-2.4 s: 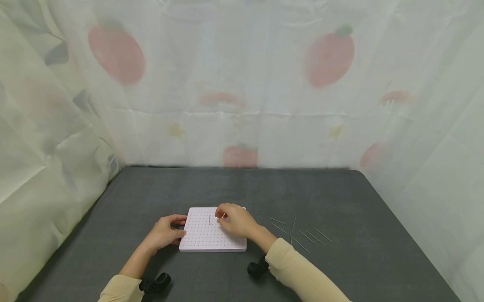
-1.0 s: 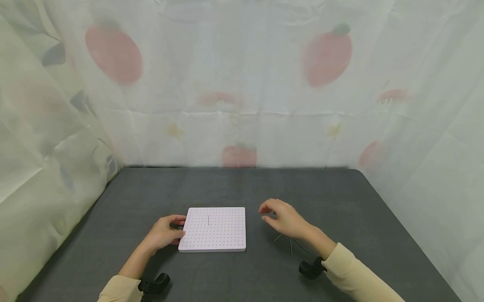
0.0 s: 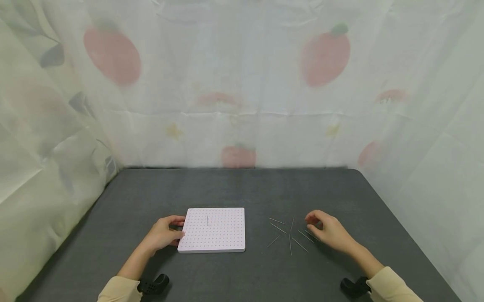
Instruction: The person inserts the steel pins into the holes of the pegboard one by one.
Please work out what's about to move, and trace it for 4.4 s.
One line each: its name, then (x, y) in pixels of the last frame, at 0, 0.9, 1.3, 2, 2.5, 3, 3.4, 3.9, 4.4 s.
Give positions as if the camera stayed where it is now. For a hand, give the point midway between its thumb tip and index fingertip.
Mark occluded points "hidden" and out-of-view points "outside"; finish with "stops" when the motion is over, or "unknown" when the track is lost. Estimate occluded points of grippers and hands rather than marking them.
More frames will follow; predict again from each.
thin steel pin: hidden (319, 233) (319, 233) (320, 233) (320, 232) (320, 229) (316, 221) (303, 212) (285, 206)
right hand: (302, 226) (316, 233) (315, 236) (316, 238) (316, 237) (317, 233) (312, 223) (298, 213) (281, 209)

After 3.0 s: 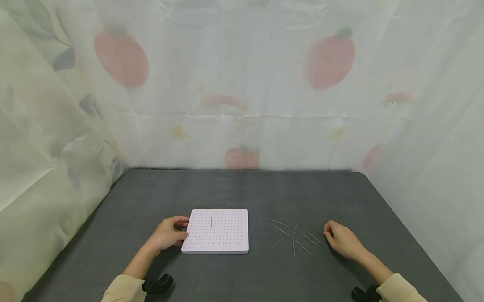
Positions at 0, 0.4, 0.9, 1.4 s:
thin steel pin: (324, 232) (320, 224) (307, 214) (289, 208)
right hand: (321, 236) (317, 226) (302, 216) (285, 211)

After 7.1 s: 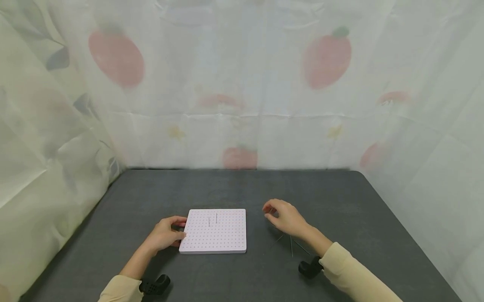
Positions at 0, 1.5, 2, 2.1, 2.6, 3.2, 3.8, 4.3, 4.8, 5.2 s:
thin steel pin: hidden (312, 236) (312, 236) (312, 236) (312, 236) (313, 235) (313, 236) (314, 234) (313, 229) (303, 222)
right hand: (259, 215) (308, 234) (308, 239) (308, 240) (308, 240) (309, 239) (310, 240) (310, 237) (310, 232) (300, 224)

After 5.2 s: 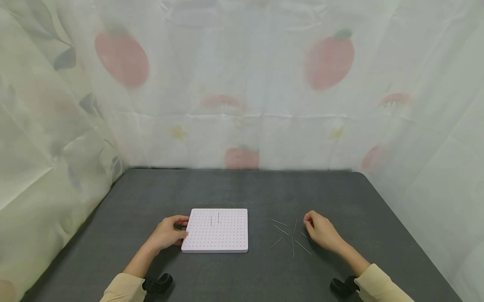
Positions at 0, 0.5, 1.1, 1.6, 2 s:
thin steel pin: (305, 222) (292, 217) (274, 215) (258, 216) (247, 218)
right hand: (301, 225) (288, 220) (270, 217) (254, 217) (242, 216)

